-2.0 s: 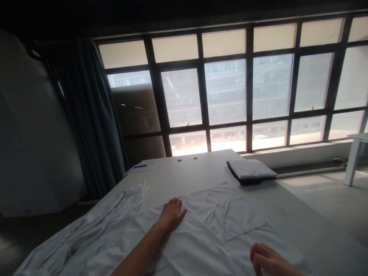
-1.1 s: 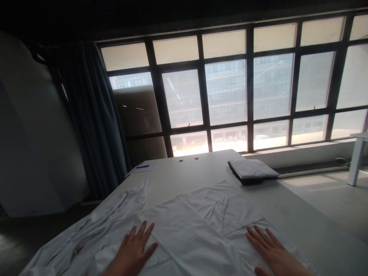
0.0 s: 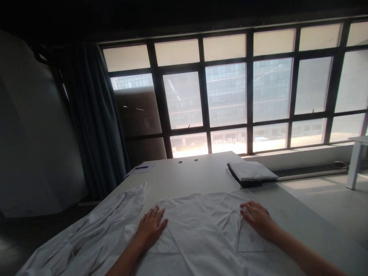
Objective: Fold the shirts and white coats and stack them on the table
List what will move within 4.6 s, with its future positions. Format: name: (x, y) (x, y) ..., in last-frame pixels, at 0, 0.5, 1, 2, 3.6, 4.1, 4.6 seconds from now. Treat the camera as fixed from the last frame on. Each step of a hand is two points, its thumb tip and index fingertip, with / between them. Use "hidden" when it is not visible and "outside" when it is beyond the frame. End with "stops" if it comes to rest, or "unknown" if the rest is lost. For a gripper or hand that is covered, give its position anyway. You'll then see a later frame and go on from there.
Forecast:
white shirt: (207, 239) (208, 241) (207, 239) (208, 224) (209, 233) (209, 234) (210, 223)
left hand: (167, 220)/(164, 209) (160, 215)/(157, 204) (160, 207)/(159, 207) (182, 203)/(181, 194) unknown
right hand: (244, 212)/(242, 207) (255, 206)/(252, 198) (255, 205)/(251, 198) (217, 207)/(216, 197) unknown

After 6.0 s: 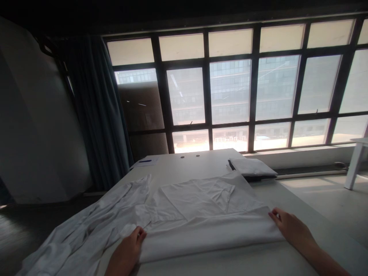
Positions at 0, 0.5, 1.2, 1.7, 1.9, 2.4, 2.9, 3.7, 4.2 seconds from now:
left hand: (144, 232)/(144, 239) (144, 235)/(144, 239) (188, 220)/(186, 225) (189, 222)/(188, 226) (187, 221)/(187, 222) (185, 220)/(187, 221) (204, 249)/(207, 226) (205, 249)/(206, 220) (184, 243)/(186, 218)
right hand: (271, 214)/(273, 220) (272, 215)/(275, 221) (272, 214)/(275, 219) (273, 215)/(275, 220) (273, 215)/(275, 219) (273, 215)/(274, 218) (273, 214)/(275, 218) (207, 249)/(199, 228) (242, 227)/(237, 208)

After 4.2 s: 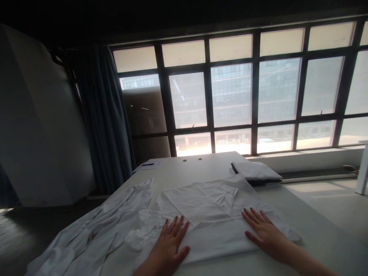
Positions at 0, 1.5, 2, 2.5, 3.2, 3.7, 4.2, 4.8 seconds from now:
white shirt: (212, 219) (212, 219) (212, 219) (214, 241) (208, 243) (207, 237) (213, 242) (216, 242)
left hand: (188, 249)/(189, 223) (207, 256)/(206, 229) (167, 241)/(166, 220) (154, 255)/(155, 242) (161, 219)/(160, 212) (163, 199)/(159, 204) (150, 228)/(155, 227) (190, 231)/(196, 228)
right hand: (247, 233)/(241, 213) (215, 256)/(207, 229) (257, 228)/(253, 209) (275, 243)/(281, 246) (254, 201)/(249, 196) (254, 188)/(252, 189) (276, 219)/(273, 220) (280, 228)/(274, 225)

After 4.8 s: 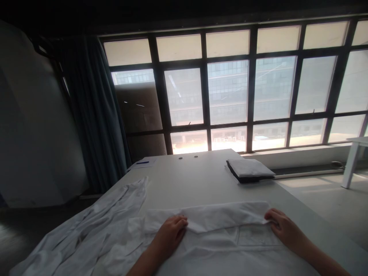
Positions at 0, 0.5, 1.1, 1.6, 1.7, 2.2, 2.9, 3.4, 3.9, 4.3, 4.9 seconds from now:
left hand: (184, 230)/(190, 227) (183, 229)/(188, 229) (181, 237)/(189, 234) (187, 235)/(192, 236) (189, 237)/(191, 238) (179, 233)/(186, 215) (187, 232)/(187, 214) (188, 232)/(186, 215) (181, 239)/(180, 216) (174, 239)/(176, 221) (150, 222)/(162, 216)
right hand: (273, 225)/(267, 222) (279, 227)/(275, 226) (281, 234)/(280, 235) (279, 230)/(281, 233) (278, 229)/(281, 234) (275, 222)/(271, 224) (206, 232)/(200, 217) (218, 220)/(217, 205) (270, 204)/(273, 205) (266, 206)/(270, 209) (269, 209)/(268, 209)

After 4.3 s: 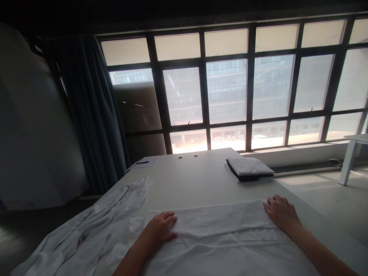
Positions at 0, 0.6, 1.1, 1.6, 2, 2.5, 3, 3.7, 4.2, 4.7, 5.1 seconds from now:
left hand: (175, 237)/(177, 220) (151, 221)/(163, 214) (147, 230)/(159, 224) (195, 244)/(199, 236) (194, 233)/(197, 239) (198, 253)/(202, 239) (198, 258)/(205, 238) (192, 233)/(194, 219) (146, 212)/(149, 210) stops
right hand: (265, 203)/(269, 206) (268, 206)/(268, 206) (266, 207)/(268, 210) (269, 210)/(268, 212) (273, 213)/(266, 211) (266, 213)/(259, 207) (236, 221)/(233, 205) (234, 219)/(232, 205) (236, 219)/(236, 204) unknown

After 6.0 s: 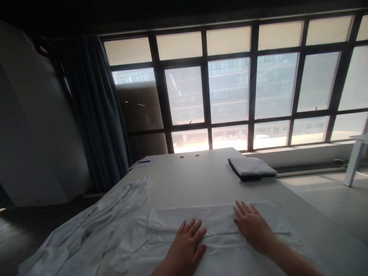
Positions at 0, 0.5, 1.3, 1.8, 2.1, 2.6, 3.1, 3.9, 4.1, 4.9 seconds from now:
white shirt: (213, 239) (213, 239) (214, 238) (231, 238) (244, 238) (245, 239) (244, 240) (242, 240) (247, 239) (249, 236)
right hand: (234, 222)/(231, 209) (250, 214)/(249, 201) (231, 242)/(223, 218) (232, 226)/(236, 222) (211, 247)/(208, 223) (216, 256)/(210, 227) (221, 261)/(211, 229) (209, 251)/(205, 226) (230, 209)/(219, 209) (218, 215)/(219, 207)

